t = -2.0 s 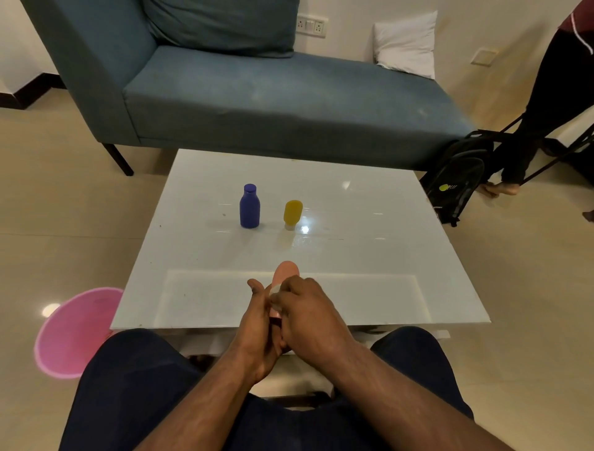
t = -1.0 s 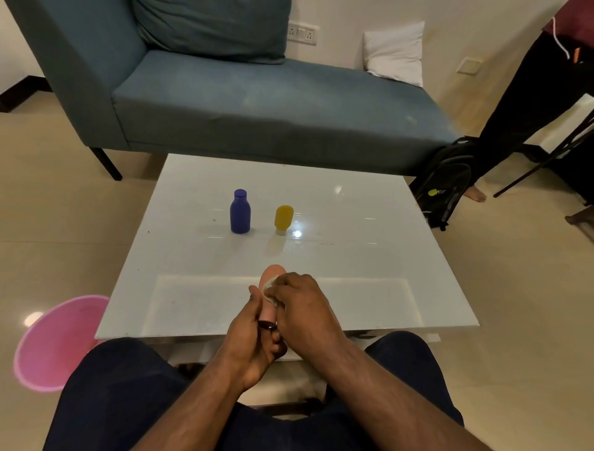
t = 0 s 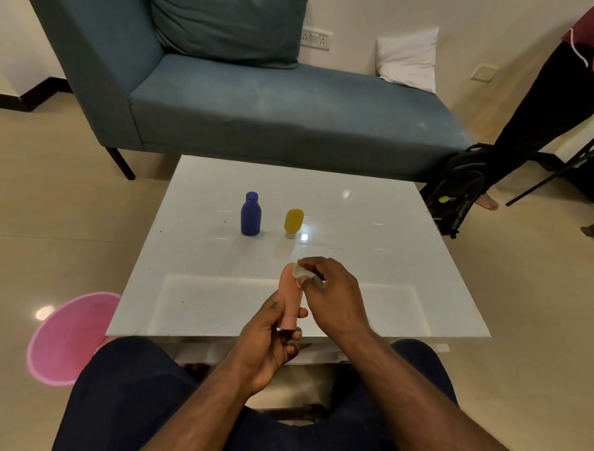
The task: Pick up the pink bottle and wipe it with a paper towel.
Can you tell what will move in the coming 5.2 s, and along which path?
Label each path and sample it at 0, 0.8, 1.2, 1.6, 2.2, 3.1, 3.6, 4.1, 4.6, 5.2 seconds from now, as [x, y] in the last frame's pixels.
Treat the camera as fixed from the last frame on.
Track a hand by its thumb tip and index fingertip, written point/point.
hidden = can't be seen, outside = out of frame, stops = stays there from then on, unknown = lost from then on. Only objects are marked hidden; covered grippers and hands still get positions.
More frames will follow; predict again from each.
pink squeeze bottle: [290, 297] [295, 296] [294, 300] [292, 295] [284, 298] [279, 305] [277, 305] [273, 306] [273, 312] [275, 316]
white paper towel: [303, 272] [303, 270] [302, 273] [311, 275] [299, 278] [286, 284] [288, 282] [277, 295] [271, 299] [276, 288]
left hand: [284, 297]/[300, 299] [293, 300]/[301, 290] [291, 302]/[301, 294] [289, 302]/[303, 309] [276, 290]/[301, 309] [272, 291]/[301, 311] stops
right hand: [307, 271]/[302, 259] [301, 283]/[295, 260] [304, 282]/[295, 265] [313, 276]/[304, 267] [307, 280]/[299, 273] [293, 285]/[285, 277] [294, 290]/[286, 278] [279, 309]/[273, 291] [277, 315]/[271, 291] [275, 316]/[270, 288]

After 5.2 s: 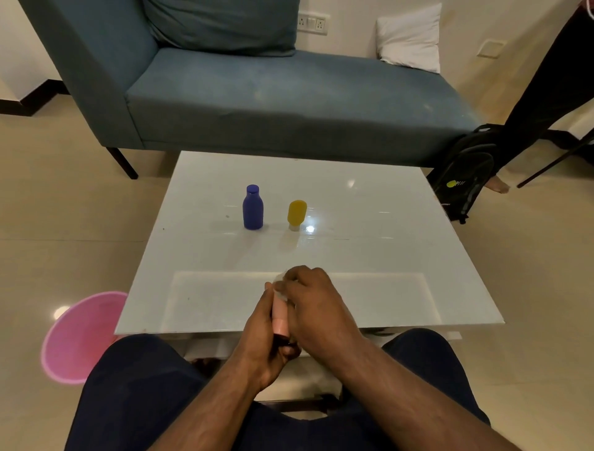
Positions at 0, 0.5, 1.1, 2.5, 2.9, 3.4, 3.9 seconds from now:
white paper towel: [279, 282] [289, 281] [282, 293] [268, 299] [272, 300] [282, 291] [288, 294]
left hand: [274, 283]/[308, 301] [273, 282]/[303, 304] [268, 281]/[295, 292] [254, 282]/[294, 294] [260, 281]/[293, 295] [271, 284]/[295, 294] [273, 285]/[291, 296]
right hand: [279, 310]/[273, 282] [293, 287]/[286, 270] [286, 307]/[277, 289] [269, 323]/[261, 300] [274, 314]/[265, 299] [292, 298]/[282, 291] [297, 297]/[285, 289]

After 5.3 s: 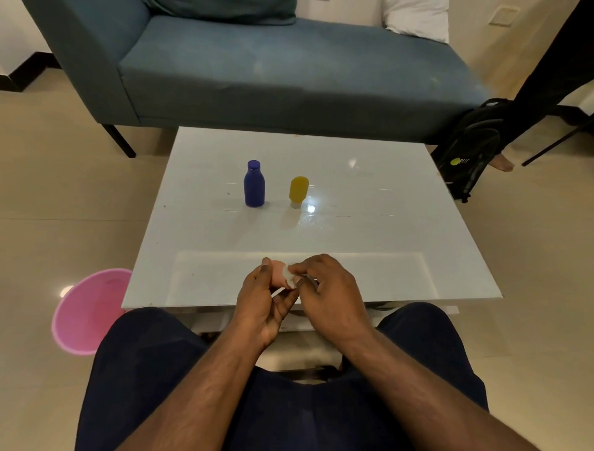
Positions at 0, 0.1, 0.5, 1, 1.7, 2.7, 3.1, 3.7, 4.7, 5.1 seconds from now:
pink squeeze bottle: [278, 274] [277, 273] [276, 272] [275, 268] [265, 270] [266, 281] [270, 266] [276, 280] stops
white paper towel: [290, 276] [286, 277] [285, 274] [285, 271] [289, 267] [279, 276] [268, 278] [282, 259] [284, 259] [288, 257]
left hand: [270, 260]/[284, 267] [271, 260]/[286, 265] [272, 261]/[287, 267] [268, 260]/[285, 263] [274, 263]/[267, 260] [266, 260]/[268, 249] [268, 257]/[281, 255] [257, 253]/[282, 248] [272, 259]/[283, 258] [272, 258]/[283, 260]
right hand: [302, 274]/[291, 266] [295, 279]/[285, 271] [296, 277]/[287, 269] [293, 277]/[285, 269] [299, 282]/[289, 274] [279, 279]/[273, 267] [280, 278]/[269, 269] [279, 276]/[272, 263] [293, 264]/[284, 256] [296, 262]/[286, 253]

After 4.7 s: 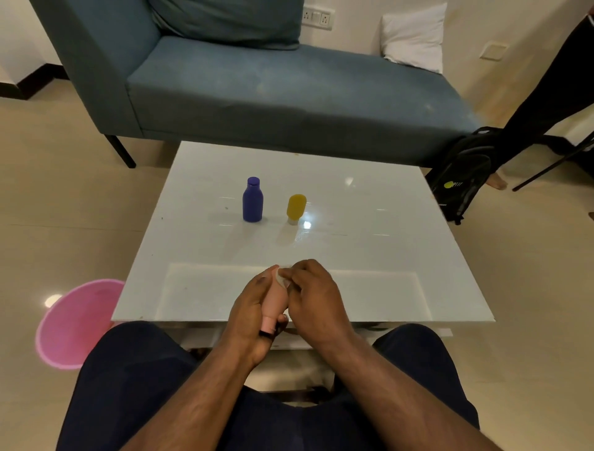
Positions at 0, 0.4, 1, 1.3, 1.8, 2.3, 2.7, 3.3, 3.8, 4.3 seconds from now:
pink squeeze bottle: [275, 299] [275, 298] [274, 292] [276, 291] [274, 292] [272, 292] [278, 291] [282, 296] [279, 301] [284, 289]
white paper towel: [281, 276] [285, 275] [275, 283] [283, 267] [281, 276] [274, 287] [284, 268] [286, 262] [279, 271] [301, 265]
left hand: [269, 276]/[280, 275] [269, 274]/[280, 277] [266, 268]/[296, 280] [262, 266]/[290, 278] [262, 268]/[290, 278] [261, 269]/[292, 276] [263, 267]/[299, 281] [267, 269]/[299, 290] [270, 268]/[301, 287] [278, 267]/[297, 283]
right hand: [290, 282]/[281, 273] [294, 280]/[283, 271] [279, 295]/[269, 284] [290, 273]/[283, 265] [285, 289]/[278, 278] [277, 302]/[270, 286] [288, 274]/[282, 259] [287, 274]/[283, 251] [285, 282]/[277, 263] [305, 263]/[297, 252]

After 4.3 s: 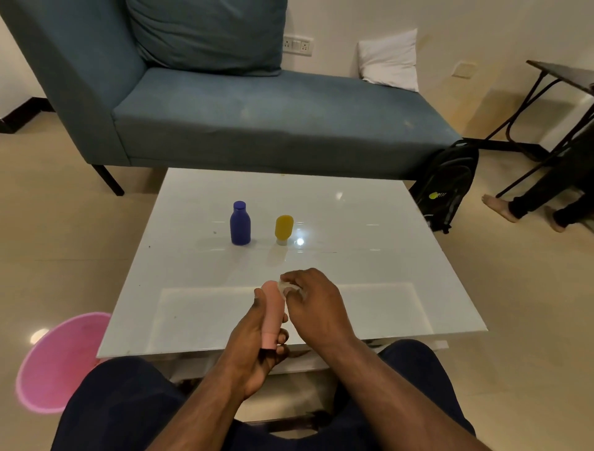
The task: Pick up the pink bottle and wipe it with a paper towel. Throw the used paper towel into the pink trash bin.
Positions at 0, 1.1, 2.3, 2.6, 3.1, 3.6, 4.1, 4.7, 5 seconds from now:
pink squeeze bottle: [272, 313] [310, 268] [327, 228] stops
white paper towel: [287, 288] [341, 283] hidden hidden hidden hidden [319, 272] [235, 264] [164, 266]
left hand: [265, 292]/[285, 307] [316, 278]/[308, 261] [319, 229]/[320, 224] [320, 227]/[320, 223] [321, 231]/[314, 226] [338, 241]/[343, 241] [313, 262]/[315, 260] [218, 253]/[221, 247] [155, 260]/[145, 250]
right hand: [291, 286]/[283, 275] [333, 254]/[328, 251] [334, 228]/[330, 223] [333, 226]/[331, 221] [332, 227]/[333, 219] [342, 224]/[342, 229] [322, 250]/[314, 244] [240, 255]/[239, 241] [169, 253]/[175, 236]

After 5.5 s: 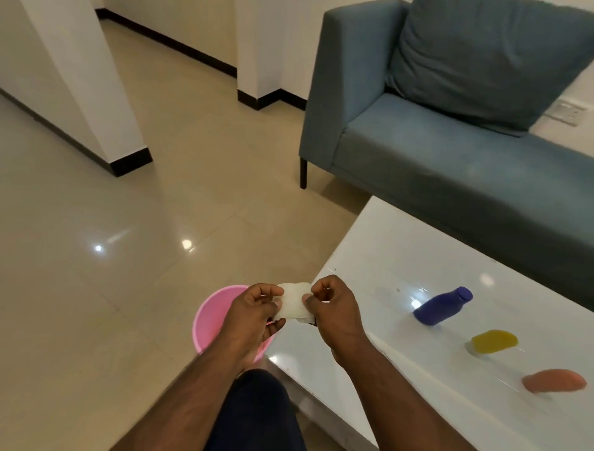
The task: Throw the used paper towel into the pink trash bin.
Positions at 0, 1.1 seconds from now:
white paper towel: [294, 301] [238, 317]
left hand: [275, 306]/[279, 291] [216, 327]/[213, 309]
right hand: [302, 296]/[307, 290] [246, 329]/[243, 310]

